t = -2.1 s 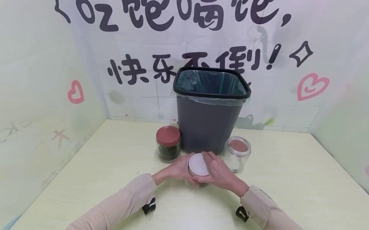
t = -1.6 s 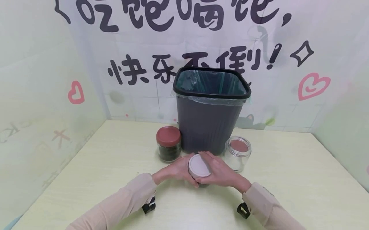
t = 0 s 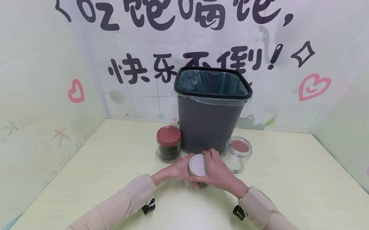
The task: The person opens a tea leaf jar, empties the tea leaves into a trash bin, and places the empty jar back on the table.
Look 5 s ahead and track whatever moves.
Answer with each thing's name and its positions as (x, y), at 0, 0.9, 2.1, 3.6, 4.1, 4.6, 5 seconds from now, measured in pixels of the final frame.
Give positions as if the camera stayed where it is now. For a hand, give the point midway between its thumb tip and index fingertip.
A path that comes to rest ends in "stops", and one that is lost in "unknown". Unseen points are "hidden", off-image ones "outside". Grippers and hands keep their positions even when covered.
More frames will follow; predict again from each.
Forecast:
pale pink jar lid: (199, 165) (198, 165) (199, 166) (232, 180) (234, 173) (234, 169) (234, 168)
right hand: (192, 166) (191, 166) (194, 166) (227, 185) (228, 180) (227, 175) (227, 174)

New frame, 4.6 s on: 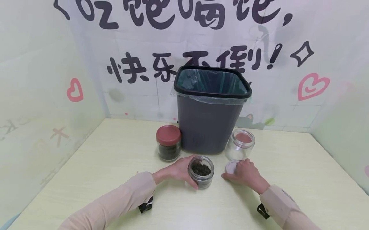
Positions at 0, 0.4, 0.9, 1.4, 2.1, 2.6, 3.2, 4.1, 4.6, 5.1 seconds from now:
short glass tea jar: (201, 172) (200, 170) (191, 162) (175, 141) (151, 90) (163, 64) (178, 55) (193, 62) (196, 67) (200, 65)
left hand: (195, 173) (194, 171) (187, 164) (174, 139) (148, 90) (157, 65) (171, 57) (182, 57) (190, 58) (195, 58)
right hand: (227, 175) (227, 174) (240, 159) (253, 112) (241, 89) (236, 85) (229, 86) (234, 88) stops

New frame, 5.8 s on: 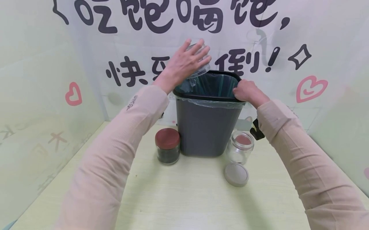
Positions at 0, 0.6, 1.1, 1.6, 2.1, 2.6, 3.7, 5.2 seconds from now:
short glass tea jar: (197, 63) (198, 69) (200, 74) (199, 75) (197, 68) (190, 62) (152, 75) (193, 153)
left hand: (193, 59) (198, 68) (199, 76) (197, 76) (195, 69) (183, 58) (149, 76) (190, 154)

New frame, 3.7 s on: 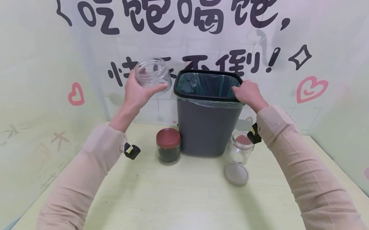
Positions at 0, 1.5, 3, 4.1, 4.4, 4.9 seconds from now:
short glass tea jar: (153, 75) (192, 151) (213, 163) (223, 160) stops
left hand: (150, 76) (191, 153) (206, 166) (213, 166) (214, 165) (209, 157)

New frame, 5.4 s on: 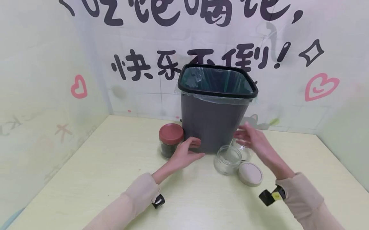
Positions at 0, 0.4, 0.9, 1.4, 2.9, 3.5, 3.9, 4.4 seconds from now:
tea jar with red lid: (171, 140) (171, 140) (171, 140) (171, 140) (190, 161) (197, 165) stops
left hand: (197, 148) (185, 160) (161, 162) (159, 145) (183, 159) (194, 164) stops
right hand: (235, 124) (213, 148) (195, 149) (181, 145) (186, 155) (192, 156) stops

